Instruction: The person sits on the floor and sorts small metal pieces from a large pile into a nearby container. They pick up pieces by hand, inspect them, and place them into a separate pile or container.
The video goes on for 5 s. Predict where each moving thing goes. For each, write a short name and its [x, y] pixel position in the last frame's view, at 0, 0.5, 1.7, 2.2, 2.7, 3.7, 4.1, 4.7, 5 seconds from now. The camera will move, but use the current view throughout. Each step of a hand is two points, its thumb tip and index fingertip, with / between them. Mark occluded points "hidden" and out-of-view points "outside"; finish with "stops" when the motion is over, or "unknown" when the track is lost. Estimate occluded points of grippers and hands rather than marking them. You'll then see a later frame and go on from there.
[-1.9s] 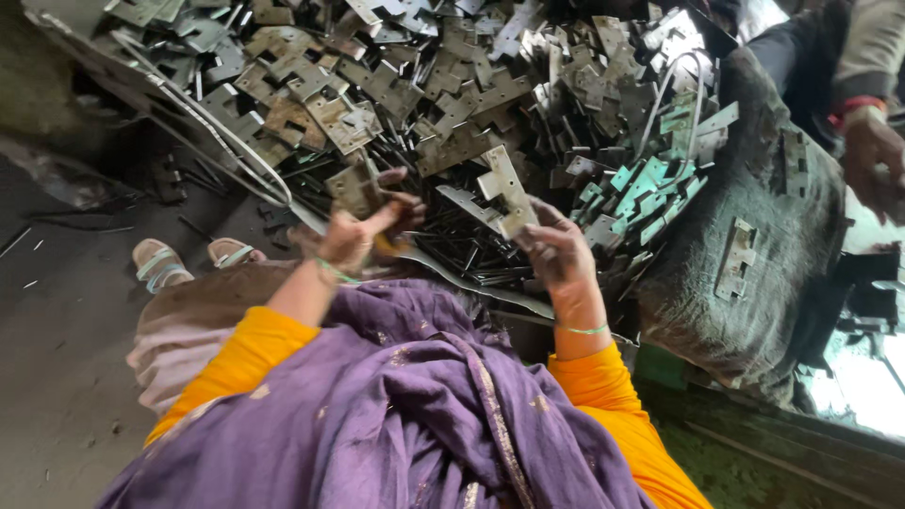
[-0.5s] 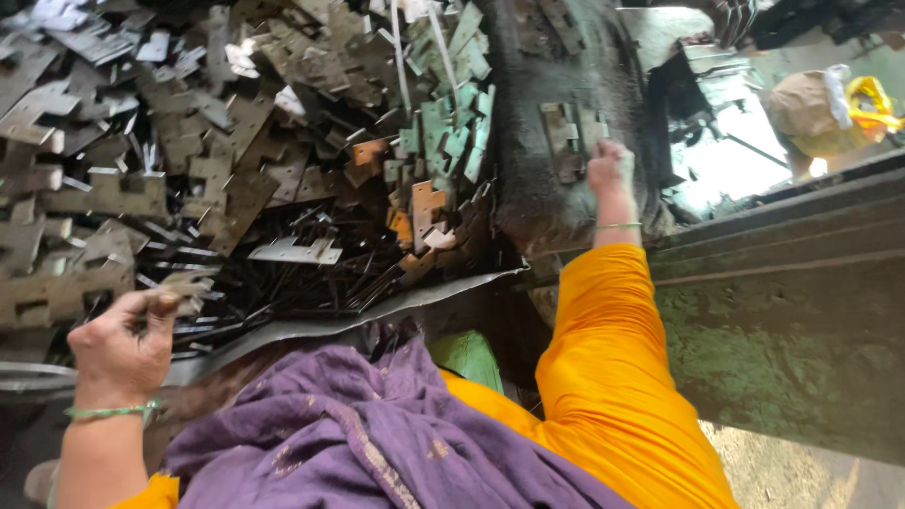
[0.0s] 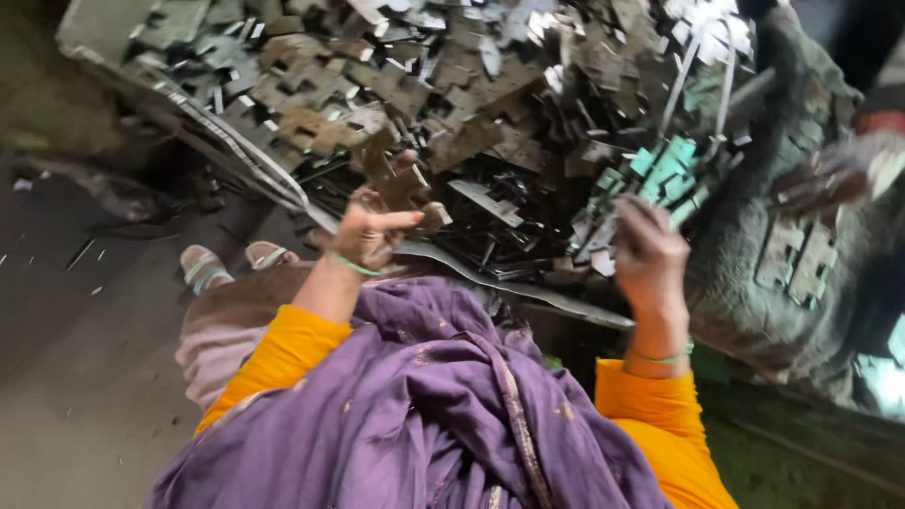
notched steel hinge leaf: [396, 177] [365, 157] [427, 199] [402, 210] [575, 211] [778, 230] [772, 248] [772, 248] hidden
notched steel hinge leaf: [485, 202] hidden [512, 210] [437, 228] [587, 210] [787, 236] [782, 253] [782, 253] hidden
notched steel hinge leaf: hidden hidden hidden hidden hidden [380, 132] [377, 139] [449, 216] [396, 203]
notched steel hinge leaf: hidden hidden hidden hidden hidden hidden hidden [605, 193] [526, 203]
left hand: [411, 213]/[406, 156] [371, 172]/[384, 160] [423, 196]/[432, 189] [427, 202]/[444, 193] [369, 159]/[364, 128] [332, 167]/[318, 147] [396, 163]/[404, 149] [427, 226]/[452, 193] [413, 191]/[429, 176]
right hand: [621, 226]/[616, 199] [481, 212]/[470, 192] [519, 220]/[512, 206] [463, 252]/[465, 211] [591, 244]/[581, 207] [734, 230]/[760, 206] [614, 232]/[617, 208] [627, 228]/[634, 211] [527, 245]/[532, 207]

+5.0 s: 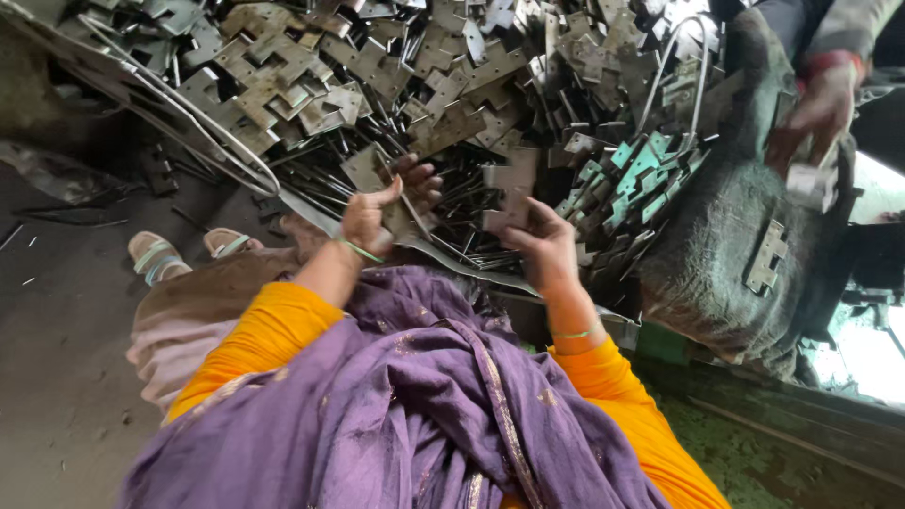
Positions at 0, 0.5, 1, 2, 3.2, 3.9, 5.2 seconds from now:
notched steel hinge leaf: [379, 187] [482, 200] [555, 202] [763, 253] stops
notched steel hinge leaf: [512, 191] [491, 199] [565, 202] [772, 257] stops
notched steel hinge leaf: hidden hidden hidden [372, 169] [331, 186] [366, 214] [760, 226]
notched steel hinge leaf: hidden hidden hidden hidden hidden [398, 199] [769, 231]
left hand: [393, 177]/[409, 162] [432, 209]/[417, 162] [342, 178]/[355, 135] [378, 209]/[386, 146] [339, 154]/[349, 154] [370, 187]/[404, 179] [367, 157]/[378, 146]
right hand: [506, 234]/[512, 196] [508, 237]/[506, 201] [581, 246]/[573, 214] [554, 247]/[575, 214] [479, 173]/[462, 146] [451, 233]/[418, 226] [722, 246]/[737, 220]

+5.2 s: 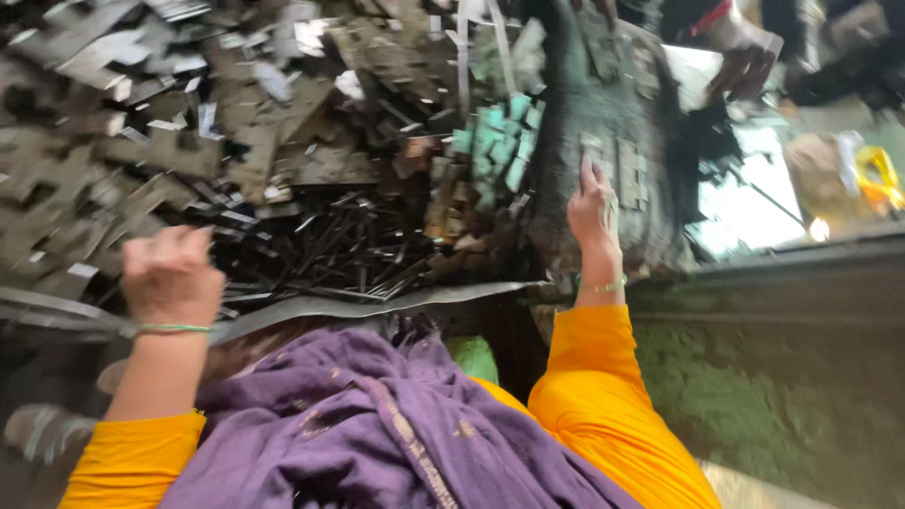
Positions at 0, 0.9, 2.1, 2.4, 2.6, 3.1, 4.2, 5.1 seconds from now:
notched steel hinge leaf: [590, 161] [597, 205] [597, 205] [597, 205] [597, 205] [597, 205] hidden hidden
notched steel hinge leaf: [598, 163] [604, 204] [604, 204] [604, 204] [604, 204] [604, 204] hidden hidden
notched steel hinge leaf: hidden [94, 290] [199, 336] [448, 224] [590, 174] [547, 255] [547, 255] hidden
notched steel hinge leaf: hidden hidden [233, 333] [457, 221] [598, 173] [557, 252] [557, 252] hidden
notched steel hinge leaf: hidden hidden hidden hidden hidden hidden [171, 290] [242, 327]
notched steel hinge leaf: hidden hidden hidden hidden hidden hidden [321, 256] [247, 336]
left hand: [199, 249]/[206, 233] [170, 242]/[179, 224] [280, 284]/[308, 267] [245, 268]/[193, 231] [105, 298]/[31, 280] [194, 294]/[164, 290] [222, 263]/[221, 263] [286, 282]/[287, 268]
right hand: [578, 185]/[580, 157] [259, 179]/[221, 162] [351, 298]/[325, 257] [485, 196]/[484, 183] [604, 177]/[607, 149] [397, 203]/[384, 179] [386, 201]/[379, 173] [311, 325]/[276, 278]

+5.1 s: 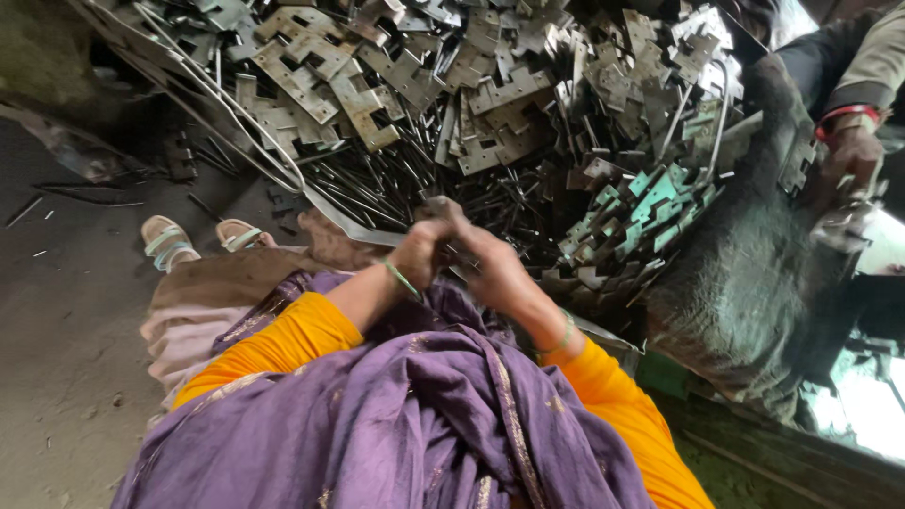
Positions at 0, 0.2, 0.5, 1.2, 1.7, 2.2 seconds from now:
notched steel hinge leaf: [436, 218] [558, 219] [771, 262] [729, 282] stops
notched steel hinge leaf: [451, 223] [568, 219] [780, 263] [740, 284] stops
notched steel hinge leaf: [363, 110] [363, 110] [344, 109] [298, 106] [359, 137] [383, 200]
left hand: [457, 209]/[457, 201] [451, 208]/[440, 169] [375, 142]/[376, 131] [335, 97]/[341, 94] [381, 141]/[380, 138] [392, 176]/[406, 161]
right hand: [458, 253]/[459, 201] [578, 238]/[577, 210] [745, 270]/[768, 255] [464, 157]/[444, 133] [497, 187]/[501, 172] [496, 224]/[502, 186]

